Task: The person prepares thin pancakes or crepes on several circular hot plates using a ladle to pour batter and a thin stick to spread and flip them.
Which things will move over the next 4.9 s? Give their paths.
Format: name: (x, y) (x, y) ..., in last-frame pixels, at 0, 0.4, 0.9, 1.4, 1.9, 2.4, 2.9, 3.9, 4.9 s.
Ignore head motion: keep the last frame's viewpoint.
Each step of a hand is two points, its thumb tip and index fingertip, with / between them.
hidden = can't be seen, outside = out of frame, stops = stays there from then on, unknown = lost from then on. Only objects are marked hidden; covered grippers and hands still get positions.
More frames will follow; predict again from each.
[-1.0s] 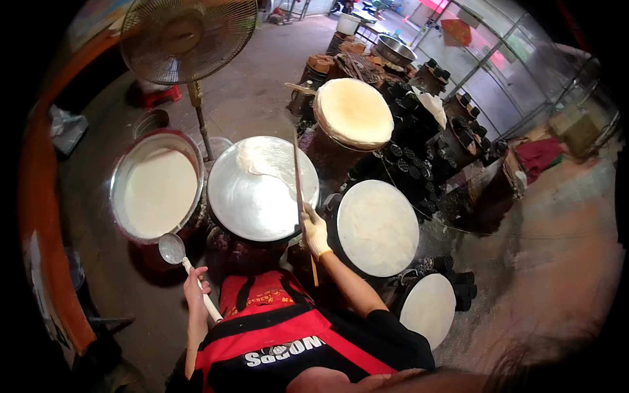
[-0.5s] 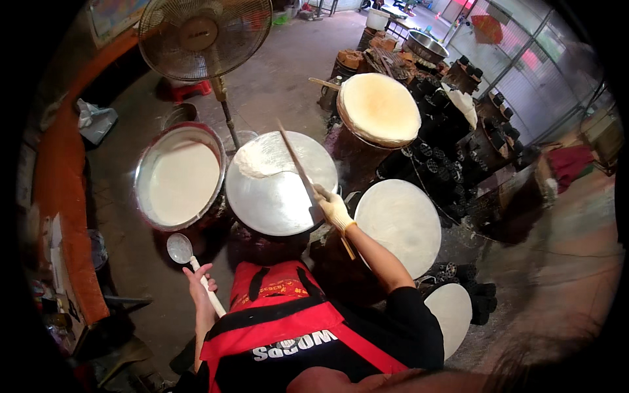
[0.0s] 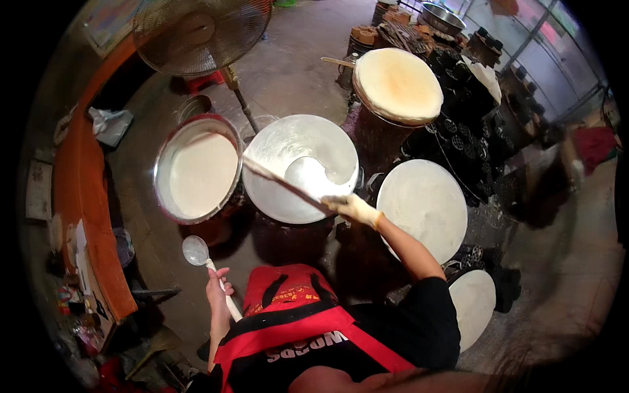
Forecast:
metal ladle with white handle: (214, 273) (211, 240) (170, 262) (174, 260) (188, 260) (209, 259) (228, 262) (226, 244) (228, 245)
long flat wooden spreading stick: (300, 193) (305, 216) (245, 163) (263, 216) (273, 219) (310, 231) (344, 219) (302, 213) (314, 212)
left hand: (208, 268)/(225, 270) (207, 235)/(222, 243) (171, 262)/(181, 265) (176, 260)/(183, 262) (189, 260)/(199, 263) (215, 263)/(224, 264) (237, 266)/(246, 267) (229, 250)/(231, 253) (228, 251)/(230, 254)
right hand: (332, 207)/(325, 200) (334, 257)/(332, 244) (237, 176)/(243, 169) (255, 228)/(259, 225) (268, 237)/(274, 229) (312, 251)/(312, 244) (349, 234)/(345, 236) (301, 227)/(309, 218) (312, 227)/(321, 218)

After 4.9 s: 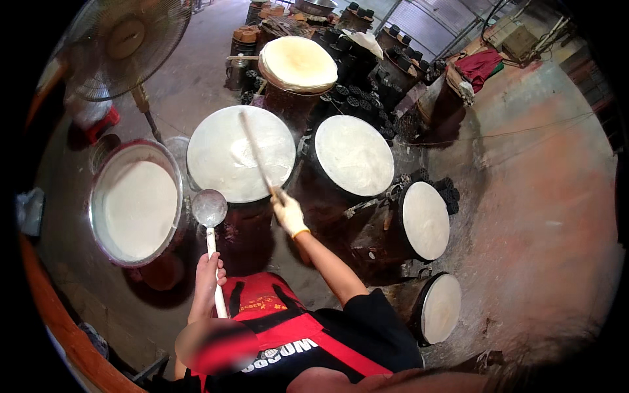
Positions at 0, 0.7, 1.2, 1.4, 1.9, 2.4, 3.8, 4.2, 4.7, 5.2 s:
metal ladle with white handle: (211, 249) (207, 255) (211, 252) (208, 220) (221, 194) (192, 234) (184, 301) (144, 290) (151, 240) (200, 224)
long flat wooden spreading stick: (269, 187) (287, 186) (278, 178) (278, 202) (253, 209) (283, 200) (203, 212) (206, 187) (285, 292) (198, 199)
left hand: (215, 254)/(217, 256) (211, 261)/(214, 262) (218, 256)/(217, 260) (214, 225)/(213, 230) (224, 192)/(225, 193) (196, 237)/(199, 239) (182, 303)/(190, 300) (150, 293)/(151, 295) (155, 240)/(156, 246) (215, 236)/(218, 244)
right hand: (274, 199)/(277, 190) (289, 194)/(289, 183) (289, 187)/(286, 179) (302, 226)/(298, 216) (272, 238)/(269, 228) (289, 218)/(288, 208) (225, 235)/(220, 220) (206, 207)/(214, 207) (306, 336)/(311, 330) (220, 277)/(218, 269)

